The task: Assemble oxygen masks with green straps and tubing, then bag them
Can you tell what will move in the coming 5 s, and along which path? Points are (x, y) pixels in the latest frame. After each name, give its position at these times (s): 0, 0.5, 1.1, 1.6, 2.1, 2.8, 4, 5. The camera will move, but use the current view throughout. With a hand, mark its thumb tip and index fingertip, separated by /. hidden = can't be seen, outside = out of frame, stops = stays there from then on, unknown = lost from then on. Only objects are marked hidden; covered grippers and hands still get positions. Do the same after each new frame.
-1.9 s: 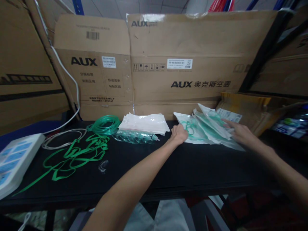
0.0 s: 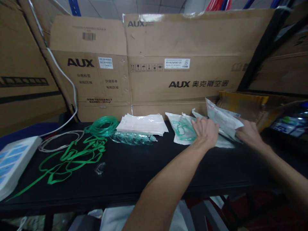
clear green oxygen mask: (150, 139) (150, 139) (150, 139) (148, 139) (145, 138) (133, 164) (144, 162) (142, 156)
metal nose clip: (100, 168) (100, 168) (100, 168) (100, 168) (100, 168) (100, 168) (100, 168) (124, 158)
bunch of bagged oxygen masks: (222, 122) (212, 128) stops
left hand: (216, 124)/(212, 127) (194, 129)/(183, 122) (188, 126)/(179, 122) (153, 141)/(156, 141) (136, 139)/(138, 132) (103, 159)/(104, 156) (105, 165)/(112, 159) (125, 156)/(126, 159)
right hand: (234, 127)/(229, 119) (225, 129)/(224, 121) (243, 133)/(235, 119) (153, 134)/(150, 132) (149, 139)/(148, 136) (133, 168)/(130, 160) (116, 174)/(112, 180) (141, 162)/(137, 148)

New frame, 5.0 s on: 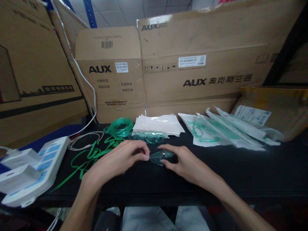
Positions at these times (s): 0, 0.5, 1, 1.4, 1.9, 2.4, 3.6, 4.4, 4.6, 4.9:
clear green oxygen mask: (161, 157) (162, 158) (162, 160) (162, 163) (162, 145) (166, 136) (172, 145) stops
metal nose clip: (149, 157) (152, 157) (153, 160) (155, 162) (157, 142) (163, 135) (169, 138) (171, 140) (170, 140) (171, 142)
left hand: (148, 156)/(148, 158) (152, 158)/(153, 156) (153, 162)/(155, 156) (155, 167)/(155, 158) (155, 143)/(150, 141) (158, 134)/(158, 143) (164, 140)/(164, 145) (164, 141)/(162, 146) (163, 139)/(163, 145) (163, 141)/(162, 148)
right hand: (162, 162)/(157, 148) (161, 163)/(157, 155) (160, 164)/(156, 159) (161, 167)/(154, 163) (164, 151)/(158, 140) (169, 142)/(168, 123) (172, 141)/(167, 137) (170, 144)/(169, 143) (170, 145)/(169, 144) (170, 149)/(170, 147)

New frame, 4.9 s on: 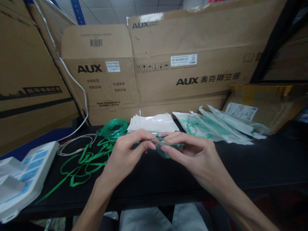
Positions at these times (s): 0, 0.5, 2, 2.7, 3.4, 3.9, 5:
clear green oxygen mask: (165, 146) (166, 145) (170, 153) (166, 148) (169, 148) (163, 138) (156, 141)
metal nose clip: (159, 144) (162, 145) (164, 146) (160, 143) (163, 142) (158, 136) (157, 136)
left hand: (155, 141)/(156, 149) (158, 148)/(158, 149) (160, 146)/(156, 155) (158, 145)/(155, 150) (159, 144)/(155, 153) (159, 136)/(158, 145) (151, 137)/(150, 138)
right hand: (163, 150)/(162, 148) (165, 150)/(163, 151) (163, 153)/(162, 152) (163, 148)/(165, 148) (166, 144)/(160, 140) (156, 146)/(156, 131) (163, 142)/(160, 136)

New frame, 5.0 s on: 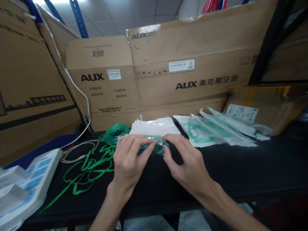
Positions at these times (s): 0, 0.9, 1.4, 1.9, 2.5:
clear green oxygen mask: (158, 146) (163, 153) (161, 149) (161, 156) (160, 153)
metal nose clip: (158, 141) (160, 147) (162, 144) (162, 146) (160, 147)
left hand: (152, 142)/(151, 143) (157, 146)/(157, 148) (156, 144)/(155, 141) (155, 148)/(161, 146) (153, 147)/(156, 146)
right hand: (165, 147)/(162, 141) (173, 151)/(161, 149) (169, 147)/(161, 146) (165, 148)/(158, 155) (167, 153)/(160, 145)

